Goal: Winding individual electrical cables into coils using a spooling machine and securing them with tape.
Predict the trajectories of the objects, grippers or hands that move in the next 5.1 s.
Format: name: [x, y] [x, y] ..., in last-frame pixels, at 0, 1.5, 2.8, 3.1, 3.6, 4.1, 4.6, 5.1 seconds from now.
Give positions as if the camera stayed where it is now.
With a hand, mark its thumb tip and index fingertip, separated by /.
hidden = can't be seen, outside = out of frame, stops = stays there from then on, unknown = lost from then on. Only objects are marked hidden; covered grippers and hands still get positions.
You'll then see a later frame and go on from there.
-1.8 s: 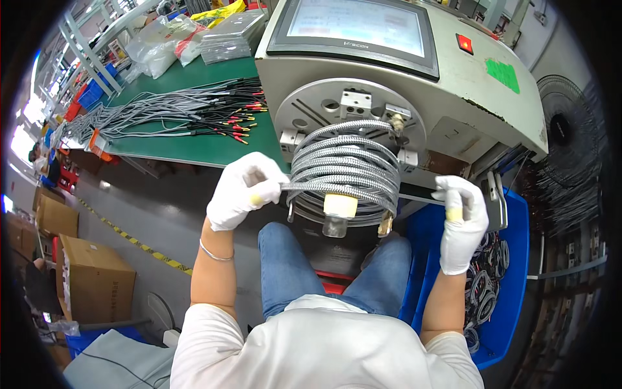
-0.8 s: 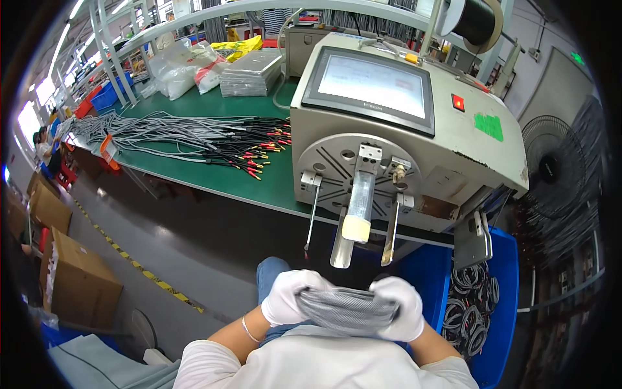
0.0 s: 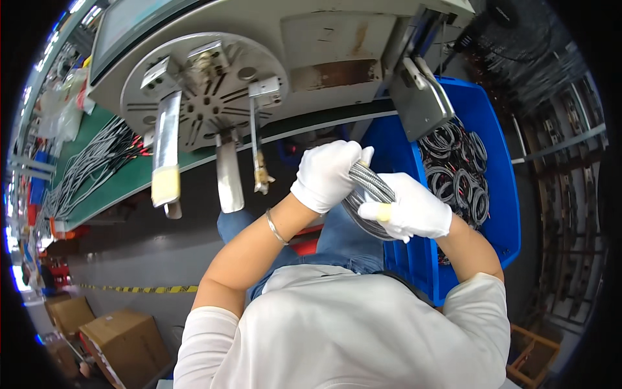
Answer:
grey braided cable: [372, 194] [469, 174] [450, 199] [426, 188] [403, 187] [398, 189] [395, 192] [387, 194]
left hand: [367, 163]/[356, 162] [440, 126]/[442, 103] [387, 141]/[387, 113] [423, 212]/[432, 141] [384, 184]/[384, 172] [381, 195]/[372, 181] [399, 205]/[383, 210] [378, 198]/[369, 194]
right hand: [365, 214]/[375, 214] [469, 85]/[462, 96] [459, 132]/[456, 124] [436, 165]/[427, 146] [405, 196]/[405, 185] [397, 198]/[402, 188] [413, 172]/[407, 159] [399, 215]/[405, 203]

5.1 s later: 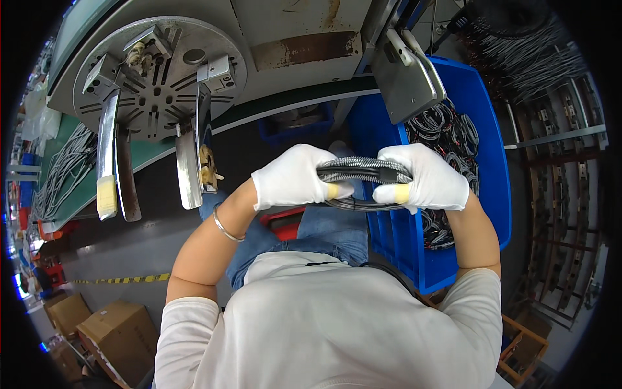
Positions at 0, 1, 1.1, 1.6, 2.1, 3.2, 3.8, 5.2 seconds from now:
grey braided cable: [363, 179] [465, 141] [476, 133] [458, 90] [463, 85] [426, 27] [426, 30] hidden
left hand: [352, 183]/[342, 179] [432, 247]/[467, 228] [429, 261]/[460, 280] [447, 165]/[433, 146] [450, 100]/[435, 106] [395, 25]/[385, 10] [398, 27]/[384, 19] [88, 164]/[86, 161]
right hand: [376, 203]/[383, 190] [480, 111]/[477, 101] [500, 116]/[495, 108] [501, 109]/[486, 110] [480, 100]/[474, 95] [416, 21]/[417, 24] [417, 27]/[419, 21] [427, 193]/[428, 187]

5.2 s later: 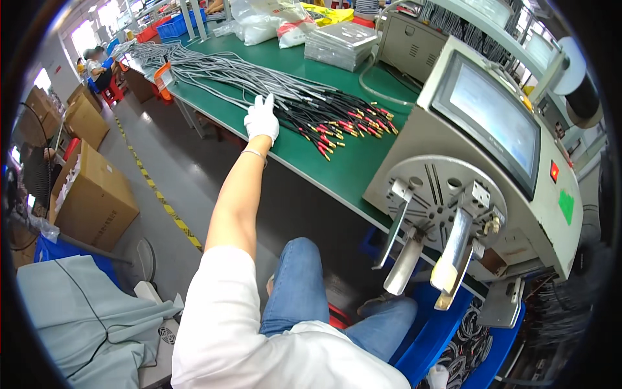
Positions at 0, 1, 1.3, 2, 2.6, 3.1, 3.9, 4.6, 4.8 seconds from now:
grey braided cable: hidden [353, 129] [365, 192] [364, 206] [410, 192] [372, 190] [406, 217] [409, 232] [414, 236]
left hand: [269, 110]/[268, 105] [467, 308]/[488, 299] [430, 312]/[431, 302] [476, 229]/[486, 232] [382, 189]/[380, 180] [325, 186]/[321, 183] [303, 198]/[302, 194] [305, 207]/[305, 201] [316, 211]/[317, 205]
right hand: [426, 371]/[430, 368] [490, 333]/[487, 329] [517, 330]/[514, 323] [472, 256]/[484, 254] [469, 235]/[477, 239] [486, 276]/[482, 272] [483, 306]/[478, 304] stops

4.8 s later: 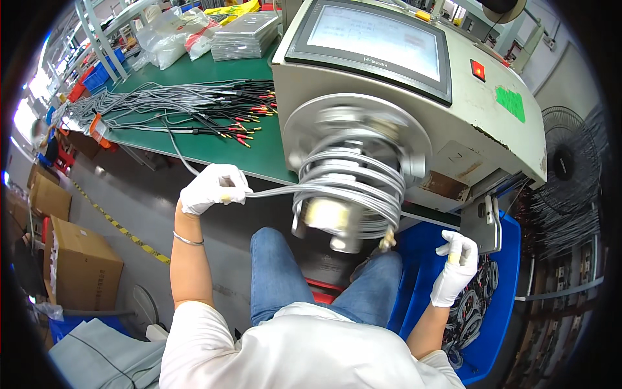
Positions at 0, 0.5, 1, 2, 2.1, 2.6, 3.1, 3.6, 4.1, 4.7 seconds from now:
grey braided cable: [348, 190] [346, 189] [345, 184] [360, 282] [372, 275] [419, 301] [459, 316] [497, 281] [507, 195] [505, 190]
left hand: [242, 199]/[242, 193] [277, 201]/[285, 174] [334, 207]/[305, 143] [349, 278]/[348, 278] [364, 277]/[359, 276] [425, 273]/[406, 271] [475, 298]/[471, 290] [501, 258]/[511, 235] [491, 191]/[484, 184] [485, 195]/[480, 187]
right hand: [459, 237]/[451, 236] [448, 222]/[441, 217] [382, 191]/[421, 145] [363, 289]/[366, 281] [374, 271]/[379, 263] [445, 291]/[436, 277] [471, 279]/[486, 270] [514, 228]/[508, 230] [495, 194]/[502, 185] [495, 196]/[497, 193]

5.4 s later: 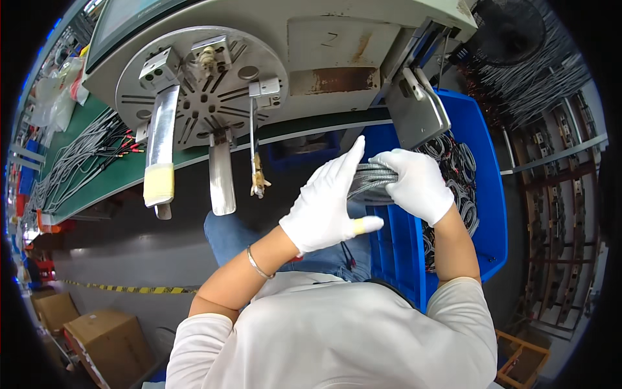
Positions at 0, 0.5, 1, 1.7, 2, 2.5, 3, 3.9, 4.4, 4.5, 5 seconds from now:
grey braided cable: [371, 181] [357, 192] [347, 192] [355, 200] [360, 194] [441, 169] [477, 121] [436, 62] [432, 80] [432, 77] [464, 75]
left hand: [367, 197]/[362, 138] [345, 199]/[340, 184] [334, 197]/[326, 192] [357, 224]/[342, 232] [366, 201]/[355, 217] [410, 177]/[415, 151] [459, 160]/[451, 121] [414, 67]/[410, 62] [409, 67]/[401, 64] [406, 68]/[404, 62] [433, 84]/[428, 88]
right hand: [388, 176]/[379, 161] [364, 192]/[366, 184] [351, 202]/[363, 192] [357, 179]/[361, 177] [361, 186]/[360, 174] [438, 156]/[434, 135] [500, 113]/[496, 110] [435, 65]/[442, 56] [422, 66]/[432, 59] [423, 67]/[430, 61] [471, 90]/[464, 97]

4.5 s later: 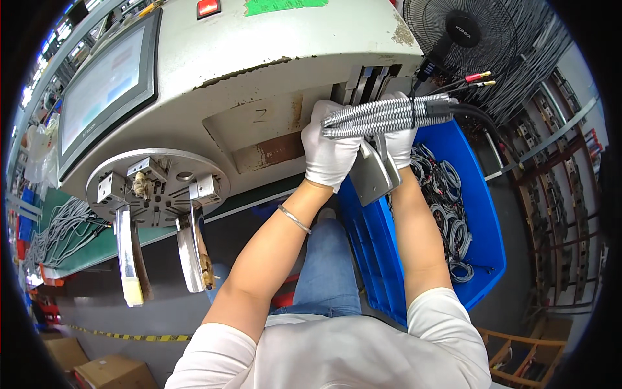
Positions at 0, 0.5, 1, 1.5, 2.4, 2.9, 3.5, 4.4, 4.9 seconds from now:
grey braided cable: [387, 117] [413, 116] [451, 242] [407, 255] [354, 266] [345, 264] [274, 302] [233, 291] [240, 285]
left hand: [354, 116]/[352, 109] [376, 138]/[373, 141] [431, 243]/[473, 219] [392, 257]/[391, 241] [348, 273]/[343, 266] [343, 269]/[340, 252] [266, 318]/[273, 321] [244, 277]/[252, 277] [257, 276]/[264, 282]
right hand: [378, 106]/[385, 97] [423, 131]/[416, 140] [473, 226]/[466, 241] [424, 276]/[416, 279] [366, 277]/[368, 264] [354, 259]/[361, 256] [276, 283]/[289, 282] [266, 287]/[258, 280] [262, 293]/[266, 295]

